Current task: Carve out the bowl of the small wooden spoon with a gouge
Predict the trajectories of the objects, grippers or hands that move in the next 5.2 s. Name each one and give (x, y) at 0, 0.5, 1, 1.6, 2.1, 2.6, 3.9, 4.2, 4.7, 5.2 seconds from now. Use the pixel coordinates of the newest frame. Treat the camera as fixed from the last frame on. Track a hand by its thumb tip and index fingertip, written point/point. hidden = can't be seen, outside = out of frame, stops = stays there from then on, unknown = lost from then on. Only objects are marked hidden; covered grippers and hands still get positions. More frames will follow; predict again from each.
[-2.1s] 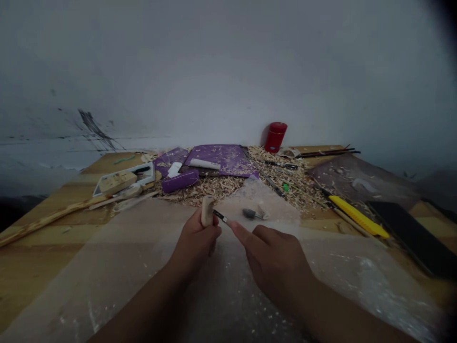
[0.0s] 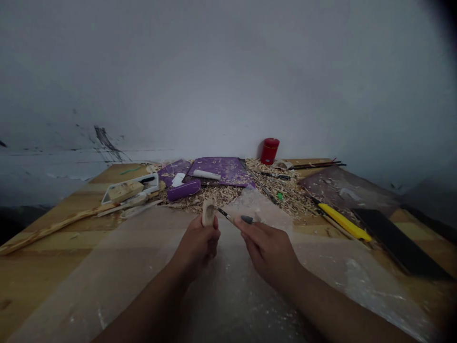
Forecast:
wooden-handled carving gouge: (232, 219) (231, 223) (230, 225) (227, 223) (234, 222) (230, 219) (234, 221) (231, 225) (231, 226) (231, 230)
left hand: (220, 235)/(215, 227) (224, 230)/(217, 225) (223, 231)/(218, 227) (225, 233)/(219, 228) (210, 216)/(208, 205) (215, 217)/(214, 209) (221, 219)/(217, 226) (225, 225)/(222, 229) (224, 224)/(222, 225) (223, 228)/(221, 227)
right hand: (249, 237)/(235, 220) (249, 242)/(233, 224) (250, 244)/(233, 226) (244, 242)/(229, 225) (247, 233)/(234, 221) (249, 232)/(232, 220) (247, 236)/(235, 218) (246, 238)/(233, 222) (248, 239)/(234, 225) (250, 248)/(231, 230)

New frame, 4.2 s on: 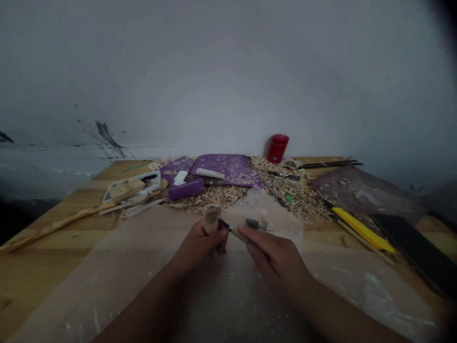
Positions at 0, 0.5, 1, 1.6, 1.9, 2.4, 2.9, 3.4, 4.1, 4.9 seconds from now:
small wooden spoon: (211, 218) (212, 219) (216, 220) (221, 227) (220, 226) (224, 231) (220, 226) (216, 222) (222, 235) (220, 222)
wooden-handled carving gouge: (236, 233) (236, 234) (235, 239) (236, 243) (236, 242) (240, 248) (233, 246) (234, 237) (239, 251) (234, 239)
left hand: (229, 233)/(226, 236) (229, 231)/(226, 232) (227, 235)/(225, 234) (231, 242)/(229, 243) (232, 242)/(229, 240) (236, 246)/(234, 249) (230, 242)/(230, 244) (236, 232)/(229, 240) (237, 253)/(235, 247) (237, 235)/(229, 232)
right hand: (252, 249)/(238, 230) (254, 251)/(239, 234) (256, 260)/(235, 239) (260, 264)/(236, 243) (259, 260)/(235, 242) (261, 264)/(238, 249) (252, 269)/(234, 248) (247, 251)/(234, 236) (262, 266)/(239, 251) (246, 255)/(233, 238)

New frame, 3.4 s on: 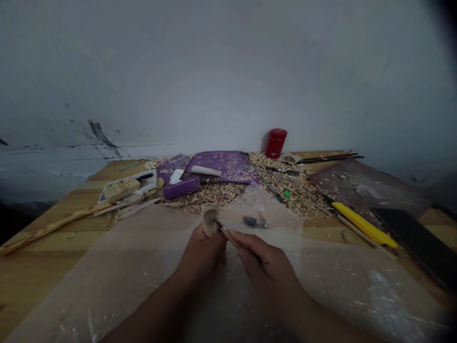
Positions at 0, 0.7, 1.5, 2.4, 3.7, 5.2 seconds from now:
small wooden spoon: (210, 220) (217, 233) (215, 220) (254, 266) (217, 214) (201, 220)
wooden-handled carving gouge: (228, 235) (233, 249) (228, 237) (265, 207) (273, 202) (223, 229)
left hand: (230, 230)/(224, 238) (232, 251)/(230, 245) (233, 233)/(225, 230) (274, 296)/(272, 309) (234, 208)/(231, 217) (218, 225)/(213, 221)
right hand: (242, 249)/(228, 234) (257, 264)/(233, 250) (241, 253)/(228, 235) (262, 211)/(261, 203) (266, 208)/(267, 201) (234, 240)/(221, 221)

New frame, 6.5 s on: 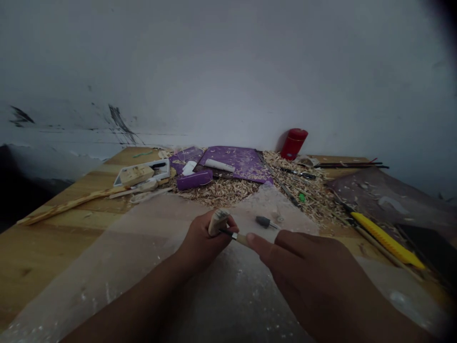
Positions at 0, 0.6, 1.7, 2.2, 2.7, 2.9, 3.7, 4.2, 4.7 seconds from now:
small wooden spoon: (218, 222) (222, 229) (212, 219) (216, 223) (217, 226) (214, 223) (216, 222) (219, 234) (218, 226)
wooden-handled carving gouge: (241, 239) (240, 245) (230, 233) (240, 240) (236, 244) (232, 240) (239, 237) (242, 247) (238, 245)
left hand: (232, 231)/(230, 232) (237, 245)/(228, 242) (235, 237)/(224, 228) (238, 248)/(224, 239) (250, 263)/(224, 241) (249, 253)/(221, 235) (242, 247)/(225, 234) (244, 274)/(225, 250) (249, 258)/(224, 242)
right hand: (272, 260)/(246, 241) (275, 268)/(247, 248) (252, 254)/(233, 233) (267, 253)/(240, 239) (265, 260)/(241, 246) (255, 260)/(237, 246) (262, 248)/(239, 235) (270, 259)/(244, 252) (259, 258)/(245, 264)

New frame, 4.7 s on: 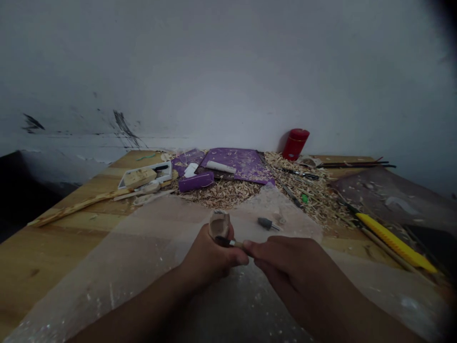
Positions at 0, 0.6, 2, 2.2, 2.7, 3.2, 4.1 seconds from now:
small wooden spoon: (219, 227) (212, 223) (219, 213) (218, 214) (220, 217) (225, 222) (213, 213)
wooden-handled carving gouge: (239, 246) (228, 241) (245, 229) (245, 230) (242, 234) (243, 239) (240, 228)
left hand: (251, 259)/(226, 243) (246, 241)/(223, 237) (233, 225)/(231, 217) (230, 224)/(229, 220) (227, 227)/(229, 223) (228, 233)/(230, 233) (232, 224)/(225, 227)
right hand: (260, 259)/(247, 265) (254, 267)/(237, 261) (270, 247)/(247, 227) (274, 251)/(249, 231) (269, 253)/(247, 232) (269, 263)/(248, 242) (258, 245)/(241, 228)

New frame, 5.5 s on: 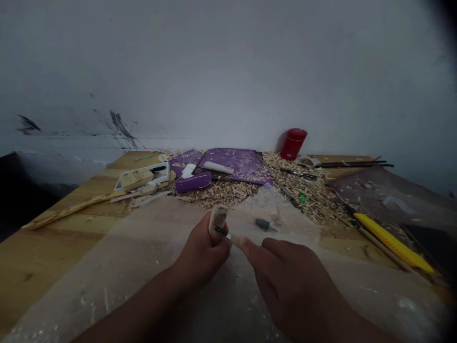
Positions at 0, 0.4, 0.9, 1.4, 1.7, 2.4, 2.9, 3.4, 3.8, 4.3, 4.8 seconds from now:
small wooden spoon: (217, 221) (213, 221) (209, 215) (205, 201) (205, 208) (199, 207) (211, 221) (213, 228) (213, 231) (208, 224) (208, 226)
wooden-handled carving gouge: (235, 241) (230, 239) (229, 231) (249, 211) (237, 228) (234, 231) (232, 244) (230, 250) (231, 248) (225, 245) (229, 244)
left hand: (227, 243)/(225, 233) (225, 248)/(222, 231) (226, 237)/(220, 225) (216, 215)/(217, 205) (221, 226)/(220, 218) (217, 214)/(213, 224) (230, 242)/(219, 243) (221, 251)/(216, 246) (223, 251)/(216, 248) (227, 245)/(216, 243) (230, 247)/(218, 242)
right hand: (258, 262)/(240, 244) (251, 263)/(237, 243) (245, 249)/(233, 232) (265, 226)/(251, 212) (260, 247)/(239, 227) (261, 253)/(239, 232) (265, 270)/(235, 245) (263, 279)/(234, 253) (259, 268)/(231, 252) (243, 279)/(227, 250) (257, 266)/(231, 246)

